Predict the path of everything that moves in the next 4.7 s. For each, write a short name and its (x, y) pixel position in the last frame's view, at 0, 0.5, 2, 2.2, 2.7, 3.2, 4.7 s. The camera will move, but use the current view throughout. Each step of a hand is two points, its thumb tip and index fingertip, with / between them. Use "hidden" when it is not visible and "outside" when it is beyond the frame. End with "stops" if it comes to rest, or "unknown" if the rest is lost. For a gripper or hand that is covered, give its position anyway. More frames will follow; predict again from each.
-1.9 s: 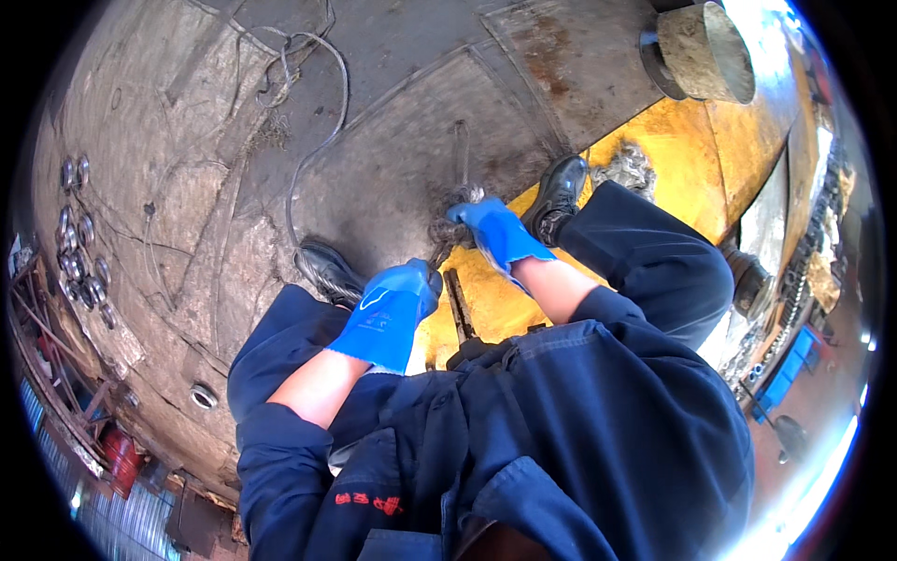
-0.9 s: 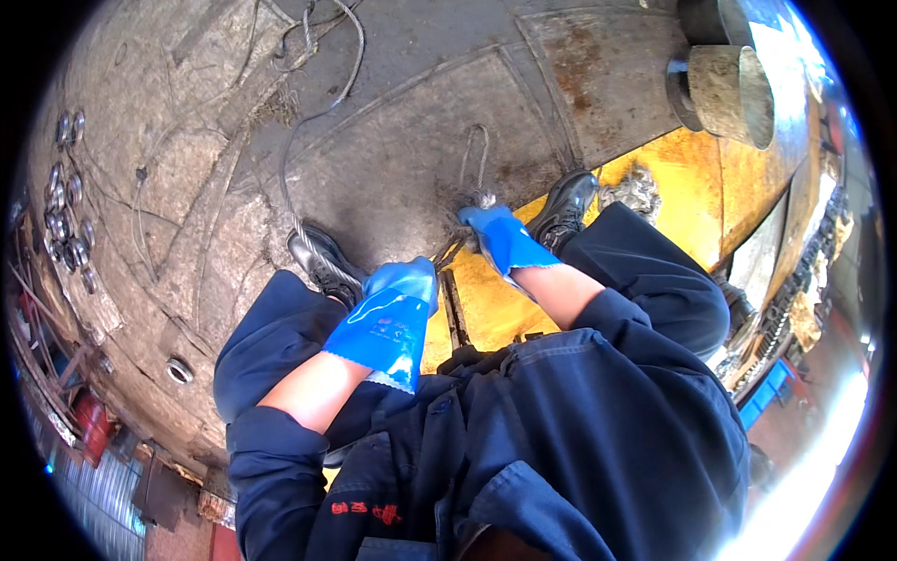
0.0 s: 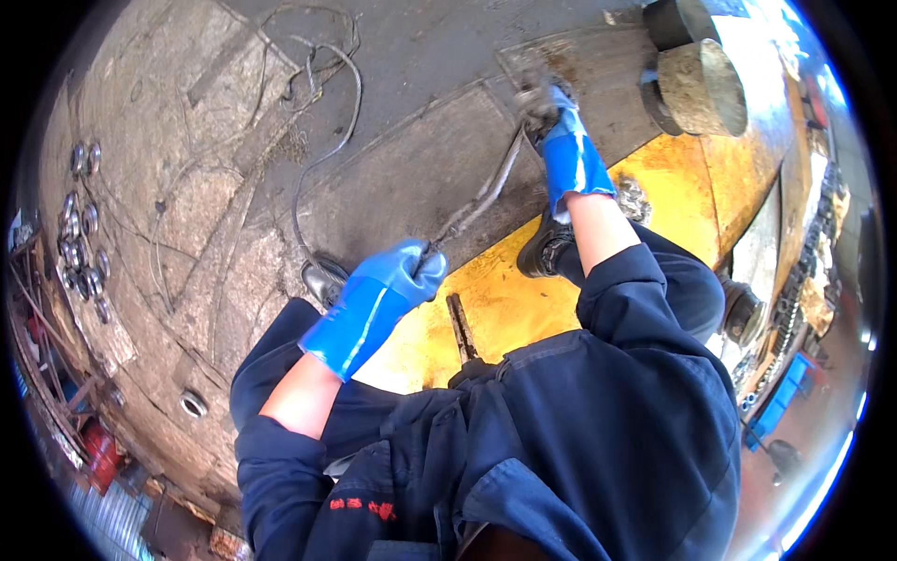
short looped steel wire rope: (476, 205) (423, 166) (174, 154) (182, 170) (215, 191) (266, 153) (357, 234)
dirty wad of cotton rag: (538, 107) (638, 51) (640, 126) (503, 128) (402, 201) (277, 239) (369, 81)
left hand: (441, 262)/(423, 271) (337, 285)/(374, 296) (194, 263)/(249, 249) (194, 271)/(257, 252) (182, 266)/(285, 201) (218, 241)/(295, 182) (318, 259)/(386, 222)
right hand: (531, 86)/(526, 77) (663, 63)/(649, 49) (654, 99)/(636, 93) (540, 72)/(505, 84) (423, 146)/(406, 120) (294, 303)/(334, 201) (385, 87)/(428, 29)

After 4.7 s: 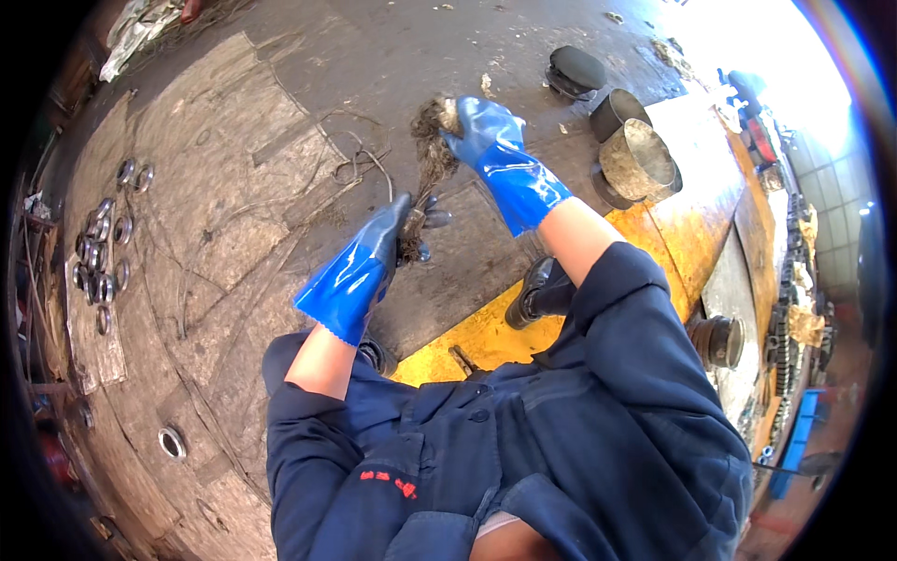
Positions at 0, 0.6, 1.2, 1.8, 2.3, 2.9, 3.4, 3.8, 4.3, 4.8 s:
short looped steel wire rope: (422, 196) (421, 136) (410, 167) (478, 209) (468, 179) (449, 163) (435, 186) (430, 190) (442, 186) (491, 169)
dirty wad of cotton rag: (436, 132) (357, 191) (485, 201) (504, 189) (488, 202) (541, 235) (470, 198) (427, 228) (455, 208) (434, 237)
left hand: (406, 192)/(433, 205) (412, 211)/(416, 216) (410, 221)/(421, 222) (450, 276)/(452, 266) (456, 229)/(437, 232) (431, 213)/(414, 221) (423, 232)/(412, 242) (416, 234)/(418, 244) (429, 232)/(424, 244) (441, 248)/(431, 258)
right hand: (444, 134)/(462, 113) (361, 213)/(346, 197) (500, 170)/(477, 176) (518, 152)/(507, 156) (506, 152)/(503, 161) (584, 194)/(545, 193) (472, 210)/(484, 193) (434, 243)/(438, 214) (480, 209)/(467, 180) (460, 224)/(431, 212)

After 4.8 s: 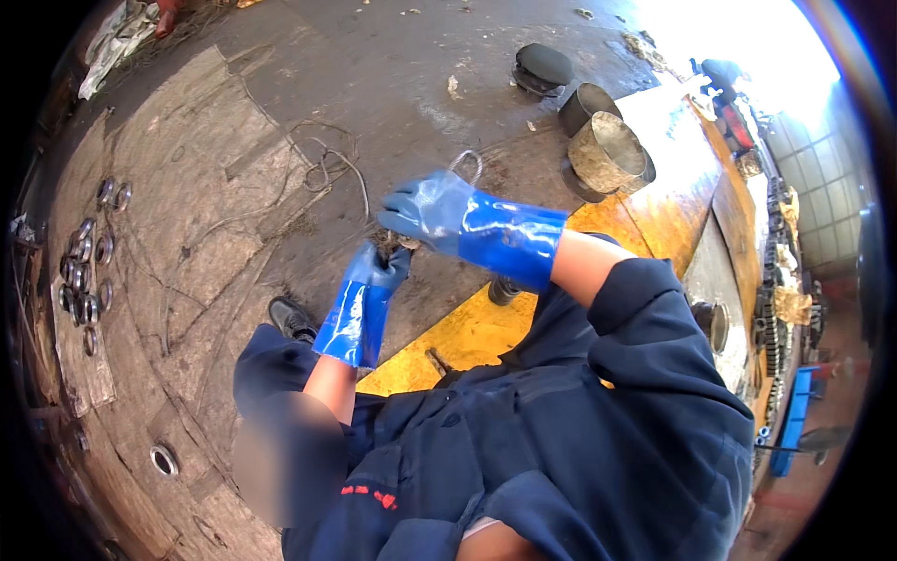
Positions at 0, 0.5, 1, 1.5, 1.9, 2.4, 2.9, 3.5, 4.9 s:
short looped steel wire rope: (451, 168) (413, 224) (414, 224) (402, 181) (392, 205) (374, 177) (383, 196) (362, 193) (336, 207)
dirty wad of cotton rag: (392, 238) (449, 156) (495, 165) (415, 220) (470, 130) (394, 197) (401, 216) (372, 258) (376, 278)
left hand: (405, 249)/(395, 260) (400, 254)/(391, 268) (399, 261)/(387, 277) (383, 241)/(382, 252) (387, 244)/(386, 266) (368, 235)/(374, 248) (356, 228)/(359, 225) (324, 121)/(343, 135) (268, 150)/(296, 154)
right hand: (418, 224)/(388, 213) (464, 166)/(458, 153) (494, 162)/(484, 155) (404, 232)/(399, 217) (497, 101)/(462, 103) (416, 166)/(392, 173) (405, 207)/(393, 181) (368, 284)/(352, 265) (396, 293)/(395, 268)

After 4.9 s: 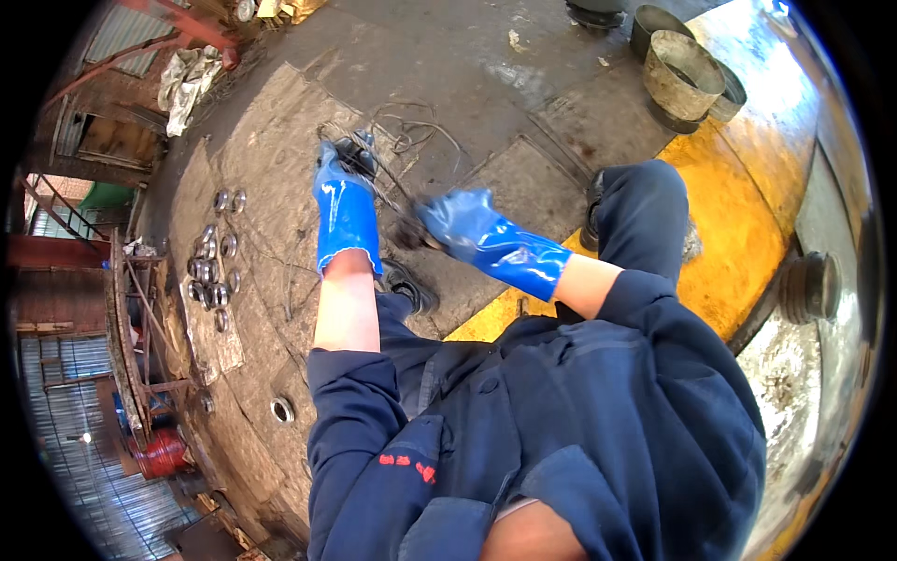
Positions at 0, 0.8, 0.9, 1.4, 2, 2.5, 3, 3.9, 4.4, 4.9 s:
short looped steel wire rope: (385, 174) (434, 176) (446, 163) (433, 154) (445, 195) (420, 175) (409, 172) (433, 196) (439, 197) (453, 145)
dirty wad of cotton rag: (418, 227) (457, 158) (472, 143) (494, 106) (429, 177) (531, 51) (433, 164) (697, 273) hidden hidden
left hand: (317, 144)/(339, 141) (393, 154)/(391, 147) (405, 172)/(409, 165) (440, 179)/(449, 179) (453, 181)/(462, 182) (424, 186)/(435, 191) (416, 184)/(426, 188) (447, 195)/(460, 199) (458, 204)/(472, 206) (427, 196)/(425, 192)
right hand: (438, 238)/(436, 216) (446, 164)/(446, 150) (445, 155)/(446, 142) (475, 112)/(478, 106) (451, 158)/(442, 157) (505, 64)/(512, 68) (415, 175)/(419, 165) (741, 266)/(762, 262) (500, 169)/(507, 146) (416, 132)/(420, 125)

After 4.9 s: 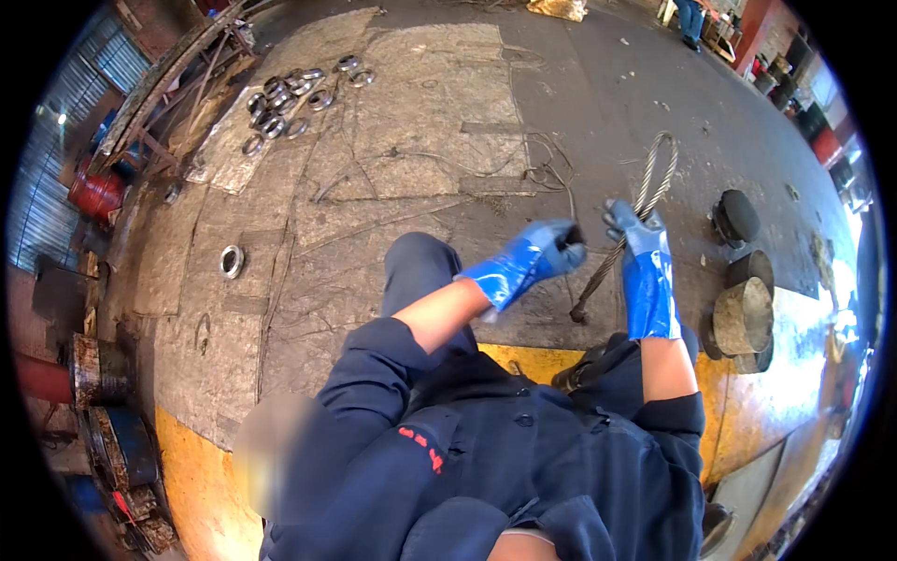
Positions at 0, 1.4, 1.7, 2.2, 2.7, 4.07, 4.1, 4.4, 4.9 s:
short looped steel wire rope: (628, 236) (649, 109) (691, 149) (690, 184) (660, 184) outside outside outside (247, 5)
long thin steel cable with clamp: (392, 151) (392, 151) (392, 151) (392, 151) (392, 151) (290, 38) (282, 41) (204, 94) (128, 180)
left hand: (579, 246)/(577, 241) (453, 166)/(456, 166) (360, 170)/(358, 175) (310, 190)/(301, 199) (328, 179)/(316, 176) (245, 48)/(238, 58) (235, 53)/(229, 63) (179, 106)/(178, 115) (122, 184)/(125, 189)
right hand: (620, 204)/(620, 200) (640, 122)/(637, 123) (687, 155)/(684, 156) (684, 172)/(693, 183) (646, 169)/(657, 180) outside outside outside outside/(248, 4)

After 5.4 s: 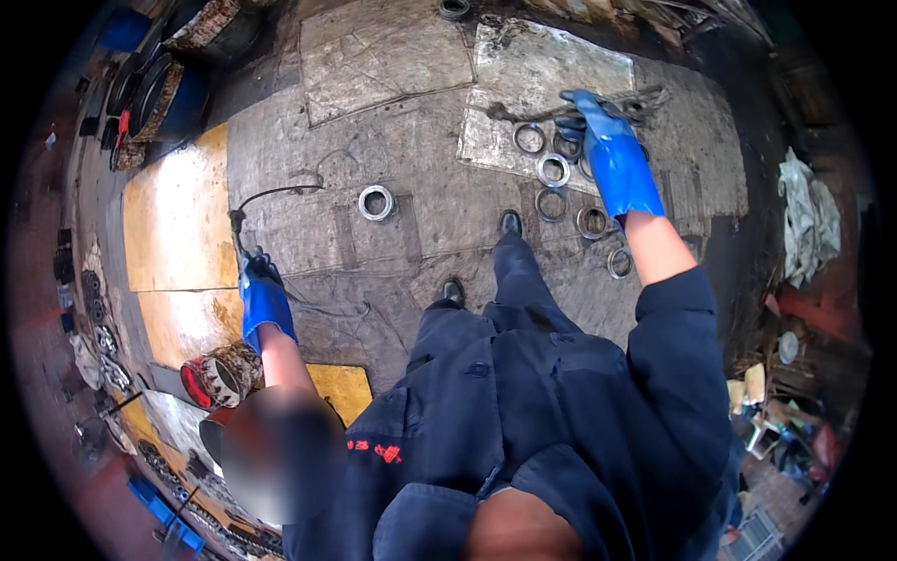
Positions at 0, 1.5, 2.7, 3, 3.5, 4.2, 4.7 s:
long thin steel cable with clamp: (237, 217) (447, 82) hidden hidden hidden hidden hidden
left hand: (250, 257)/(256, 250) (370, 224)/(378, 237) (585, 379)/(579, 373) (605, 413)/(601, 408) (647, 456)/(645, 453) (615, 529)/(614, 526) (595, 543)/(595, 541)
right hand: (582, 95)/(565, 96) (555, 451)/(554, 459) (429, 480)/(422, 475) (438, 466)/(433, 461) (486, 484)/(479, 480) (502, 536)/(497, 532) (495, 554)/(490, 551)

